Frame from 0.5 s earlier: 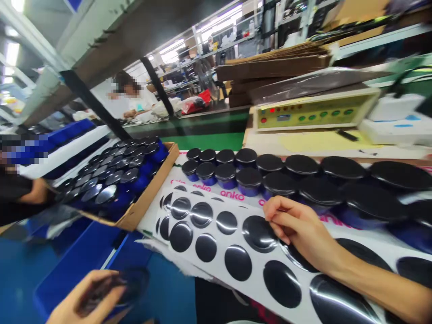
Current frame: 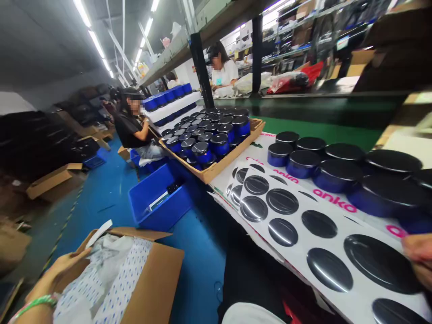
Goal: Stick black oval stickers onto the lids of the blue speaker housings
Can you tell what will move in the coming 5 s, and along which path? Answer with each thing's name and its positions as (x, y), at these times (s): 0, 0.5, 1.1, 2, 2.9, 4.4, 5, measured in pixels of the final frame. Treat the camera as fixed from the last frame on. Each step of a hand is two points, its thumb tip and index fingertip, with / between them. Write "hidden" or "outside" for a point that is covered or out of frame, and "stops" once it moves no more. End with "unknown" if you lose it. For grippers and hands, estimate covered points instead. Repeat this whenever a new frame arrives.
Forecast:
black oval sticker: (329, 269) (329, 269) (332, 275) outside (310, 169) (308, 180) (328, 181)

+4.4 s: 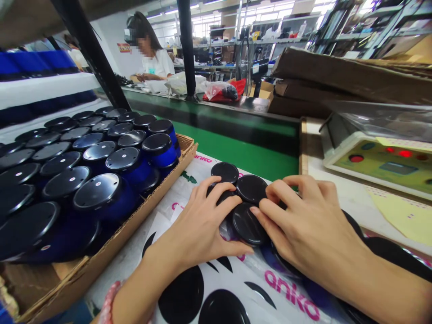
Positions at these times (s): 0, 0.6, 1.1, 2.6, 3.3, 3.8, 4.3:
black oval sticker: (248, 224) (265, 222) stops
black oval sticker: hidden outside hidden (217, 203) (215, 196) stops
left hand: (250, 252)/(243, 204) outside (216, 321)/(206, 276) (225, 227)/(213, 190) (224, 223)/(210, 181) (220, 225)/(208, 174) (217, 225)/(210, 177)
right hand: (259, 206)/(269, 215) outside unknown

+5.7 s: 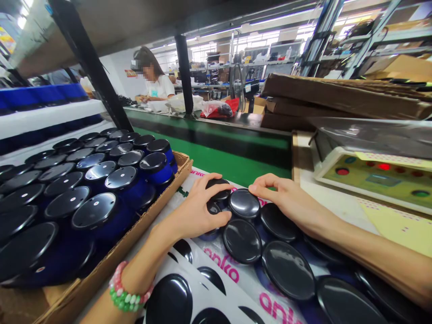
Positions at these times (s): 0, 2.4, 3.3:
left hand: (227, 214)/(235, 190) (203, 203)/(206, 197) (222, 210)/(219, 182)
right hand: (247, 185)/(255, 194) (360, 277)/(361, 282) (220, 175)/(229, 182)

